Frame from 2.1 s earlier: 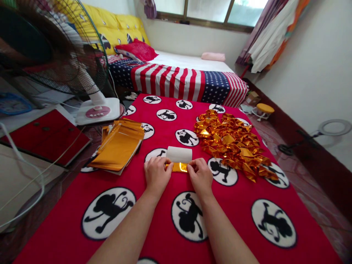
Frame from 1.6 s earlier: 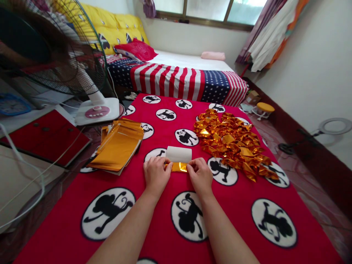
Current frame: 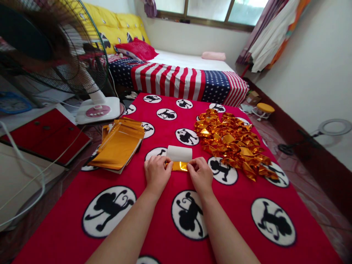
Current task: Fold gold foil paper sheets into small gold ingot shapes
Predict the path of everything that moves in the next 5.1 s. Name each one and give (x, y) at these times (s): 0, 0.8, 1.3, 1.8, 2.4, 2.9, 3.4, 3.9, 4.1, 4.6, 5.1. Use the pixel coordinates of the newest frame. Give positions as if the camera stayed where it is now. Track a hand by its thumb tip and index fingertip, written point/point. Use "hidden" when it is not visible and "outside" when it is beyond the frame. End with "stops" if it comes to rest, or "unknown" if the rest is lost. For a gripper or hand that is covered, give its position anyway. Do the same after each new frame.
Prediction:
left hand: (171, 162)/(170, 163) (171, 162)/(170, 163) (171, 162)/(170, 163) (171, 162)/(170, 163) (171, 161)/(170, 163) (171, 162)/(170, 163) (175, 163)/(170, 163) (174, 163)/(170, 163) (174, 163)/(170, 163) (175, 162)/(168, 151) (176, 161)/(176, 159)
right hand: (191, 165)/(190, 166) (191, 165)/(190, 167) (191, 165)/(189, 167) (190, 165)/(189, 167) (190, 165)/(189, 167) (190, 165)/(189, 167) (192, 164)/(191, 167) (196, 160)/(194, 164) (191, 160)/(193, 164) (191, 160)/(194, 162) (192, 160)/(194, 160)

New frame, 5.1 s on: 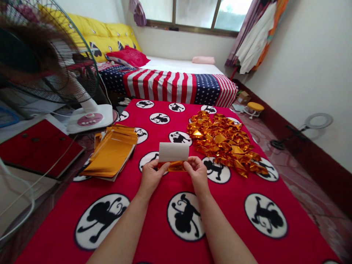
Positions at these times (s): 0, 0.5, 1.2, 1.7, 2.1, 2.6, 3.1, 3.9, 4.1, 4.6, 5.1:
gold foil sheet with white back: (174, 156) (175, 158) (175, 156) (173, 156) (171, 156) (174, 150) (172, 154) (167, 155) (167, 157) (189, 153) (176, 154)
left hand: (170, 164)/(169, 162) (172, 164)/(171, 165) (175, 168)/(173, 164) (172, 167)/(171, 164) (172, 166)/(171, 163) (172, 165)/(169, 163) (165, 162)/(164, 169) (176, 170)/(176, 173) (172, 170)/(173, 169) (155, 161)/(156, 165) (172, 165)/(170, 175)
right hand: (185, 162)/(187, 161) (182, 164)/(184, 166) (179, 165)/(180, 164) (173, 168)/(175, 163) (181, 165)/(180, 169) (179, 165)/(177, 174) (179, 168)/(179, 178) (176, 169)/(177, 180) (177, 170)/(178, 180) (197, 165)/(199, 174) (178, 168)/(180, 174)

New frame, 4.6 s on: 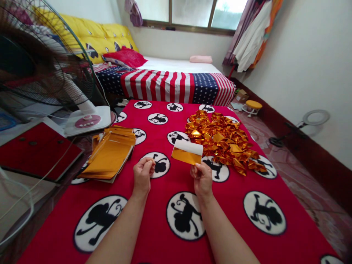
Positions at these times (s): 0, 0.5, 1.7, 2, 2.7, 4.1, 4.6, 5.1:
gold foil sheet with white back: (187, 153) (174, 155) (178, 166) (175, 164) (174, 158) stops
left hand: (154, 161)/(155, 166) (171, 165)/(169, 175) (173, 171)/(171, 175) (165, 161)/(165, 163) (169, 163)/(163, 151) unknown
right hand: (195, 164)/(197, 173) (176, 168)/(179, 174) (186, 161)/(187, 154) (184, 162)/(183, 163) (180, 166)/(179, 159) (178, 168)/(178, 160) stops

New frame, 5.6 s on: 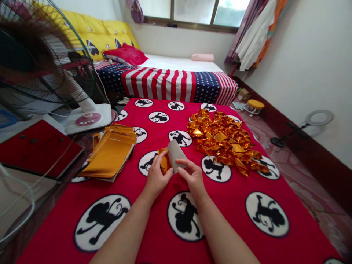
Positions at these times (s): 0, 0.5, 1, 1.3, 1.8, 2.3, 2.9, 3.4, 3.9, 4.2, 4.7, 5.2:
left hand: (171, 167)/(167, 151) (170, 168)/(169, 153) (170, 168)/(170, 154) (170, 168)/(171, 155) stops

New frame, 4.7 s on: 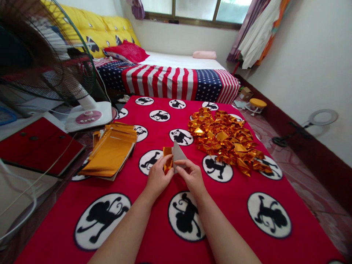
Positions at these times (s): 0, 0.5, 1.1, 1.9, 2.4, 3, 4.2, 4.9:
gold foil sheet with white back: (175, 158) (175, 157) (175, 157) (173, 158) (178, 174) (173, 178) (173, 184) (175, 186)
left hand: (170, 167)/(173, 156) (170, 167)/(173, 156) (170, 167)/(173, 156) (167, 161)/(165, 151) (175, 166)/(174, 161) (168, 161)/(167, 162) (169, 164)/(167, 166) (172, 168)/(174, 166)
right hand: (177, 167)/(175, 163) (178, 167)/(174, 163) (178, 167)/(174, 164) (183, 164)/(185, 154) (184, 162)/(184, 160) (195, 159)/(187, 159) (182, 168)/(182, 171) (185, 168)/(186, 171)

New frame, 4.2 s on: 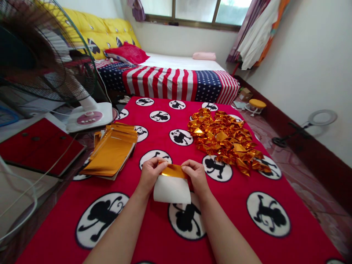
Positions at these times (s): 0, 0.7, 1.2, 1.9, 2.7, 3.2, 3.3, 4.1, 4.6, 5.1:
gold foil sheet with white back: (173, 183) (175, 185) (173, 189) (184, 184) (184, 178) (186, 178) (186, 178) (183, 184) (178, 182) (177, 170)
left hand: (169, 163)/(168, 166) (172, 168)/(174, 166) (174, 170)/(177, 171) (173, 169)/(175, 172) (174, 168)/(175, 171) (174, 168)/(176, 171) (174, 168)/(176, 171) (175, 166)/(177, 169) (172, 163)/(172, 166) (169, 161)/(166, 149)
right hand: (182, 167)/(181, 170) (185, 168)/(186, 171) (180, 170)/(181, 173) (193, 165)/(193, 168) (193, 162)/(193, 165) (192, 159)/(192, 164) (192, 159)/(192, 164) (188, 159)/(187, 165) (184, 162)/(185, 165) (192, 159)/(191, 154)

